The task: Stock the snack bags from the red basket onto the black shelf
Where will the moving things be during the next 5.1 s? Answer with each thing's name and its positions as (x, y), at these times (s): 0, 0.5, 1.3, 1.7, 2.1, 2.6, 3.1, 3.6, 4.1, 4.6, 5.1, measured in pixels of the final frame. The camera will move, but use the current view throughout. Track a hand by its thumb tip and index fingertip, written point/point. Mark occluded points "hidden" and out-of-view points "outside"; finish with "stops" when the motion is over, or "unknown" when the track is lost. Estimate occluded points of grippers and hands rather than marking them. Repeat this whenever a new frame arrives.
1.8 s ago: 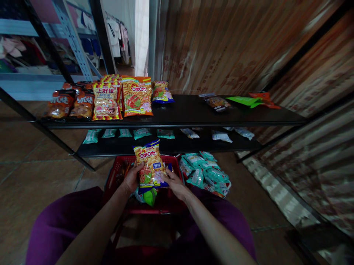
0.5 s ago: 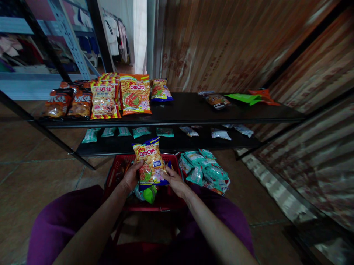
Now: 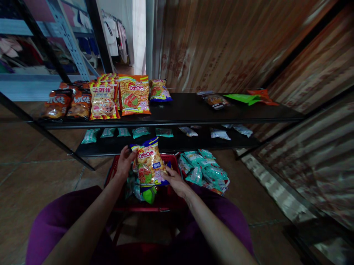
yellow snack bag with blue edges: (150, 163) (152, 170) (151, 161) (144, 166) (147, 163) (153, 161) (154, 163) (152, 167) stops
left hand: (137, 151)/(131, 145) (148, 153)/(147, 152) (159, 165)/(147, 156) (139, 162)/(144, 158) (142, 161)/(145, 157) (134, 150)/(140, 151) (132, 150)/(134, 152) (140, 148)/(141, 149) (137, 148)/(139, 152) (134, 145)/(136, 149) (134, 143)/(137, 147)
right hand: (161, 172)/(157, 168) (161, 177)/(157, 172) (159, 179)/(159, 165) (163, 170)/(165, 164) (164, 173)/(166, 170) (167, 170)/(168, 167) (167, 169)/(169, 167) (166, 171)/(169, 169) (166, 172)/(168, 169) (170, 168)/(168, 168) (173, 165)/(168, 167)

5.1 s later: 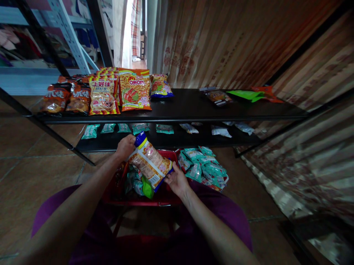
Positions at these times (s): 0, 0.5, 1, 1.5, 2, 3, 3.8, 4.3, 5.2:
yellow snack bag with blue edges: (150, 162) (150, 162) (155, 157) (152, 158) (151, 154) (162, 161) (160, 157) (159, 157) (175, 147)
left hand: (134, 140)/(136, 143) (137, 140)/(137, 144) (132, 144)/(134, 149) (157, 162)/(150, 159) (156, 167)/(145, 157) (153, 175)/(153, 169) (148, 177)/(146, 170) (151, 176)/(146, 169) (161, 164)/(159, 158)
right hand: (172, 162)/(168, 163) (173, 162)/(168, 163) (175, 162)/(171, 161) (173, 164)/(170, 165) (160, 168)/(160, 157) (168, 162)/(162, 162) (166, 169)/(166, 160) (166, 169)/(165, 160) (185, 160)/(181, 148)

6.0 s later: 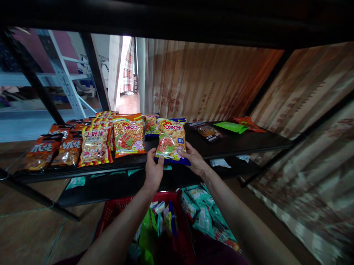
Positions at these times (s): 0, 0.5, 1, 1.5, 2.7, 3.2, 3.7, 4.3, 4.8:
yellow snack bag with blue edges: (172, 141) (161, 129) (157, 128) (156, 129) stops
left hand: (162, 157)/(156, 149) (159, 147)/(153, 137) (158, 146)/(151, 135) (159, 147)/(150, 136) (163, 152)/(158, 138) (162, 152)/(157, 140) (162, 153)/(159, 139) (148, 229)/(150, 217) outside/(140, 263)
right hand: (177, 152)/(177, 140) (167, 136)/(168, 127) (163, 135)/(165, 126) (161, 136)/(163, 127) (161, 138)/(163, 130) unknown

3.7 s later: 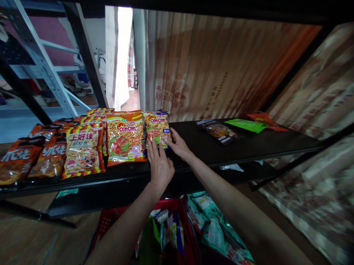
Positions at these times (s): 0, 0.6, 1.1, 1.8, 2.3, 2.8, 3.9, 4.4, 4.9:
yellow snack bag with blue edges: (177, 233) (177, 233) (174, 232) (157, 231) (147, 238) (150, 251) (154, 245) (153, 241) (152, 233)
left hand: (166, 160)/(162, 143) (149, 251)/(152, 234) outside (164, 259)/(147, 233) (146, 247)/(142, 223) (135, 241)/(138, 225) (131, 209)/(132, 212) (131, 215)/(136, 213) (143, 236)/(144, 226)

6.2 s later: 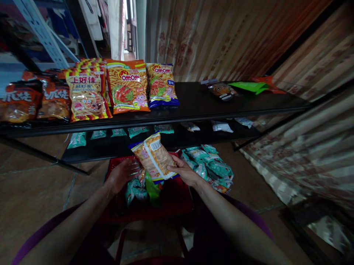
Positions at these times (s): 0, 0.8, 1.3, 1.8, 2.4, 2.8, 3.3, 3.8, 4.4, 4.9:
yellow snack bag with blue edges: (155, 158) (153, 178) (156, 175) (155, 173) (155, 170) (156, 172) (148, 169) (149, 170) (147, 172) (150, 166)
left hand: (130, 160)/(136, 162) (144, 185)/(146, 165) (148, 170)/(150, 160) (150, 163)/(149, 160) (149, 162)/(149, 157) (147, 158)/(148, 160) unknown
right hand: (168, 168)/(164, 156) (172, 161)/(170, 152) (165, 163)/(162, 162) (165, 161)/(163, 158) (168, 154)/(167, 153) (168, 153)/(167, 151) (164, 174)/(157, 165) (161, 176)/(157, 168) (160, 178)/(155, 171) (163, 172)/(159, 169)

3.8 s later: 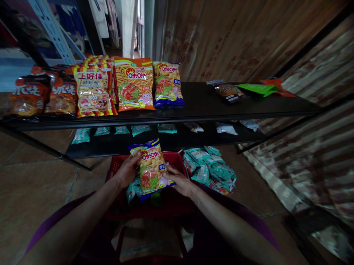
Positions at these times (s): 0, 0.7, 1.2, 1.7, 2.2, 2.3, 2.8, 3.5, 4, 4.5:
yellow snack bag with blue edges: (152, 169) (150, 170) (153, 164) (156, 165) (163, 174) (163, 171) (166, 168) (168, 171) (169, 171) (172, 170)
right hand: (163, 175)/(160, 167) (163, 177)/(158, 170) (165, 171)/(162, 168) (169, 170)/(168, 167) (174, 156)/(171, 157) (173, 156)/(172, 156) (176, 153)/(176, 154) (180, 155)/(182, 157) (183, 158)/(184, 160) (186, 157)/(187, 158)

